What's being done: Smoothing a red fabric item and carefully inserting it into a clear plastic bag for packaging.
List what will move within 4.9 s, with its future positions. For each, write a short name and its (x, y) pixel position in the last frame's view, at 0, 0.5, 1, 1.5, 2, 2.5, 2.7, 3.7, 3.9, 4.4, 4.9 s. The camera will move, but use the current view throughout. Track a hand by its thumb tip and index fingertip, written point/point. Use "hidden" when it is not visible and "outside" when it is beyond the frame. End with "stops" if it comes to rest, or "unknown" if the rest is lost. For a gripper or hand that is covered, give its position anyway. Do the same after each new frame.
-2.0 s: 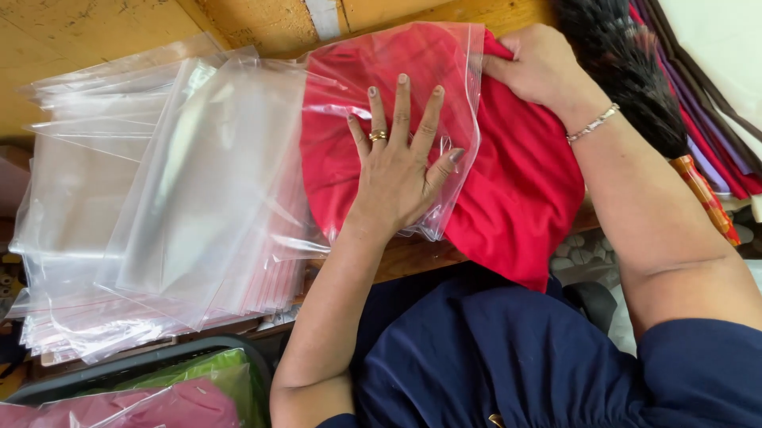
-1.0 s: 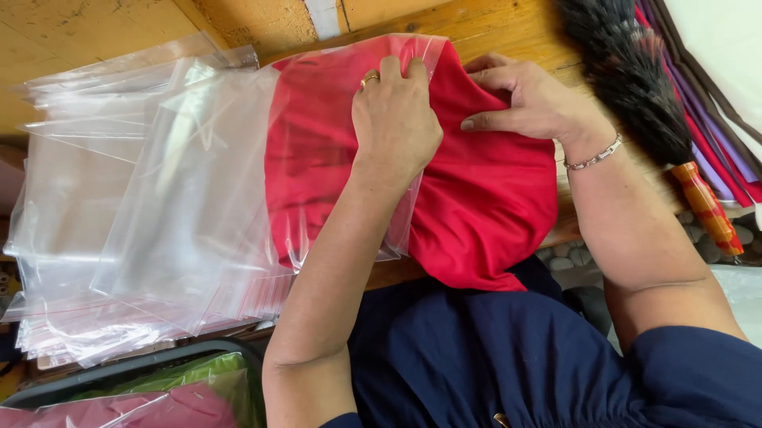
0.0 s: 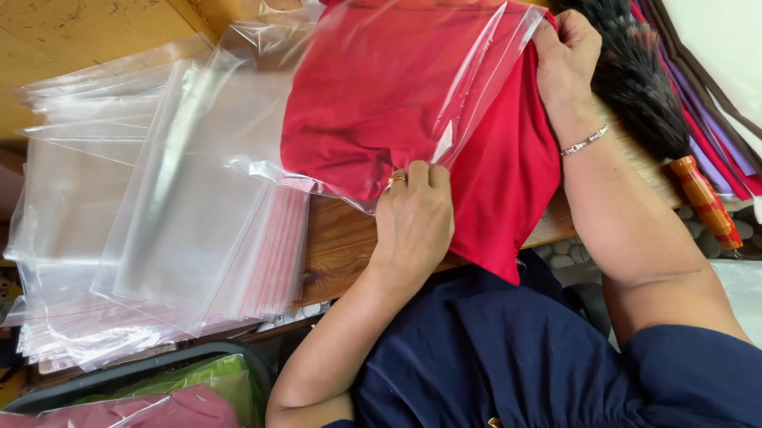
red fabric cushion: (431, 117) (412, 116) (411, 109) (414, 107) (420, 102) (419, 89) (413, 93) (402, 103) (403, 118) (400, 149) (404, 137)
clear plastic zip bag: (369, 95) (351, 91) (348, 89) (355, 78) (346, 73) (348, 74) (352, 80) (355, 98) (353, 109) (355, 140) (378, 136)
left hand: (423, 191)/(432, 189) (379, 205)/(384, 174) (360, 199)/(373, 183) (366, 191)/(373, 159) (401, 169)/(376, 154) (392, 166)/(390, 170) (402, 167)/(404, 164) (429, 135)/(404, 86) (418, 151)/(375, 109) (478, 108)/(436, 58) (531, 131)/(496, 67)
right hand: (534, 16)/(553, 45) (494, 122)/(491, 66) (527, 27)/(531, 14) (521, 25)/(536, 43) (421, 193)/(421, 104) (428, 135)/(437, 106) (423, 149)/(425, 99) (417, 192)/(400, 151) (476, 140)/(457, 101) (493, 86)/(498, 69) (492, 64)/(488, 50)

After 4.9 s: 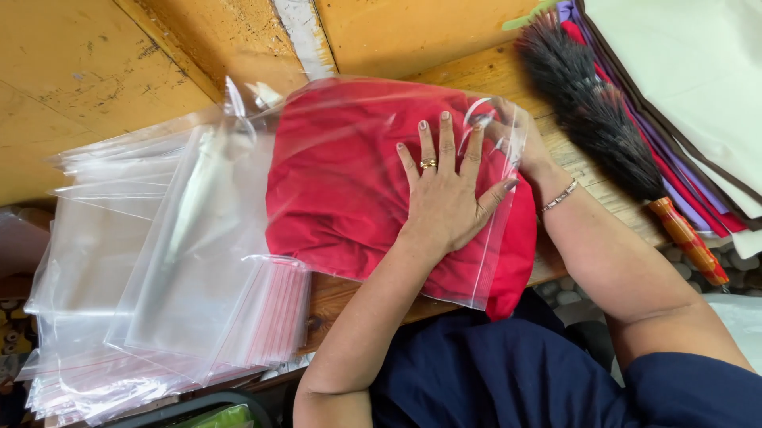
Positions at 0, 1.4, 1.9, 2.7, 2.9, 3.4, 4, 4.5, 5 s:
red fabric cushion: (400, 188) (365, 168) (364, 152) (378, 145) (397, 140) (405, 138) (383, 175) (416, 174) (420, 178)
clear plastic zip bag: (376, 188) (362, 172) (383, 151) (386, 145) (409, 140) (411, 135) (401, 172) (433, 171) (434, 174)
left hand: (513, 182)/(478, 126) (442, 162)/(395, 128) (431, 147)/(406, 110) (429, 152)/(384, 112) (406, 151)/(360, 131) (392, 154)/(353, 123) (389, 195)/(362, 189) (364, 162)/(317, 141) (307, 154)/(254, 153)
right hand: (476, 121)/(472, 109) (458, 169)/(449, 164) (471, 123)/(462, 129) (477, 151)/(469, 124) (546, 87)/(507, 87) (517, 132)/(511, 124) (563, 66)/(537, 110) (589, 47)/(542, 76) (583, 48)/(505, 95)

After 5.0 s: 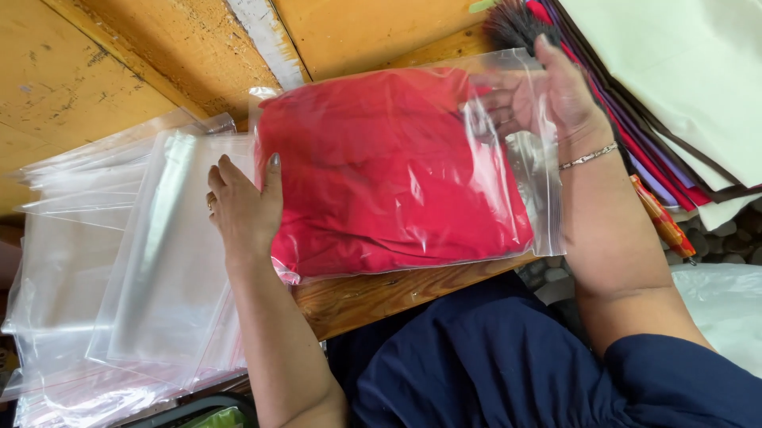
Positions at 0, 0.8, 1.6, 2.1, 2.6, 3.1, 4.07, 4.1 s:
red fabric cushion: (391, 175) (406, 170) (387, 181) (407, 169) (379, 186) (394, 179) (397, 193) (395, 191)
clear plastic zip bag: (405, 170) (413, 166) (395, 177) (413, 167) (389, 182) (402, 176) (403, 192) (401, 190)
left hand: (274, 157)/(222, 158) (319, 161)/(278, 159) (298, 184)/(208, 161) (396, 187)/(367, 137) (385, 192)/(344, 155) (360, 158)/(315, 127) (304, 156)/(275, 118) (298, 156)/(273, 119)
right hand: (542, 35)/(471, 86) (488, 104)/(497, 95) (454, 107)/(455, 109) (469, 124)/(466, 85) (477, 86)/(460, 99) (506, 80)/(501, 93) (472, 130)/(480, 87) (470, 128)/(476, 84)

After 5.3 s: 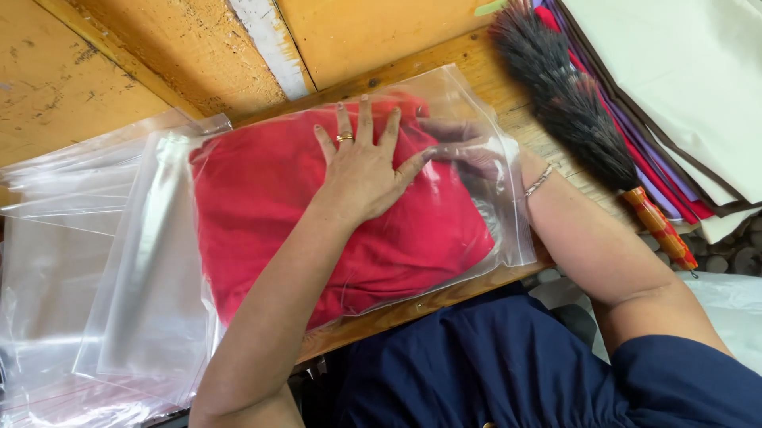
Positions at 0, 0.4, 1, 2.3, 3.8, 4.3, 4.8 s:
red fabric cushion: (339, 212) (346, 216) (347, 208) (348, 205) (339, 198) (363, 206) (398, 203)
clear plastic zip bag: (357, 207) (364, 210) (364, 203) (362, 203) (350, 196) (371, 204) (407, 201)
left hand: (428, 155)/(396, 113) (447, 125)/(414, 84) (446, 134)/(425, 96) (443, 129)/(420, 92) (414, 112)/(394, 85) (435, 98)/(419, 63) (398, 162)/(345, 118)
right hand: (421, 154)/(415, 116) (487, 83)/(451, 122) (455, 110)/(456, 122) (529, 233)/(540, 242) (418, 195)/(428, 139) (460, 173)/(458, 146) (562, 106)/(587, 91)

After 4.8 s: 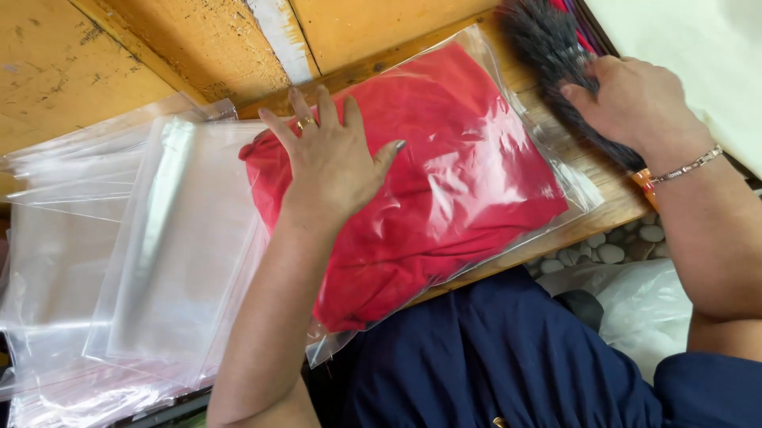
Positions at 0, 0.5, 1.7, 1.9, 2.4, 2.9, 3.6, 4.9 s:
red fabric cushion: (402, 184) (401, 183) (390, 173) (390, 173) (390, 173) (390, 173) (395, 172) (386, 129)
clear plastic zip bag: (411, 182) (409, 180) (398, 171) (398, 171) (398, 171) (398, 171) (401, 170) (392, 128)
black feather duster with orange handle: (598, 119) (638, 59) (482, 138) (556, 118) (473, 144) (451, 177) (569, 97) (563, 57)
left hand: (402, 141)/(348, 98) (384, 144)/(342, 112) (370, 181)/(291, 115) (370, 176)/(292, 113) (356, 175)/(281, 124) (360, 170)/(285, 120) (360, 141)/(342, 120) (350, 231)/(328, 227)
right hand: (567, 86)/(592, 70) (636, 67)/(649, 61) (484, 146)/(464, 137) (552, 108)/(539, 90) (478, 152)/(461, 135) (464, 182)/(440, 159) (524, 89)/(536, 52) (559, 87)/(547, 84)

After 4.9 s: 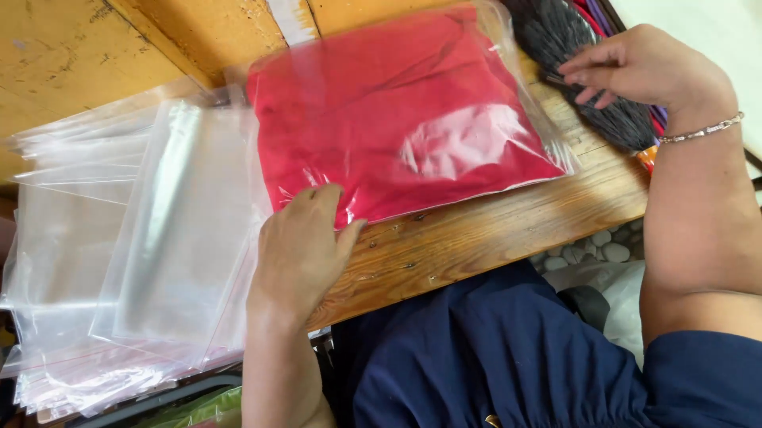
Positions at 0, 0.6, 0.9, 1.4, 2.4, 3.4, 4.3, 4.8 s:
red fabric cushion: (399, 117) (412, 130) (407, 132) (372, 133) (389, 148) (380, 138) (381, 132) (398, 132)
clear plastic zip bag: (405, 117) (418, 130) (412, 132) (393, 129) (403, 147) (393, 135) (387, 130) (404, 130)
black feather duster with orange handle: (607, 109) (607, 109) (607, 109) (607, 109) (607, 109) (452, 165) (458, 100) (498, 120)
left hand: (359, 220)/(337, 216) (426, 183)/(387, 151) (433, 138)/(389, 91) (461, 144)/(423, 88) (464, 161)/(437, 109) (402, 131)/(344, 100) (439, 165)/(378, 112) (434, 144)/(387, 94)
right hand: (575, 79)/(562, 76) (529, 82)/(550, 96) (551, 103)/(527, 112) (479, 152)/(457, 118) (545, 114)/(529, 106) (453, 178)/(433, 152) (433, 102)/(420, 92) (486, 115)/(467, 102)

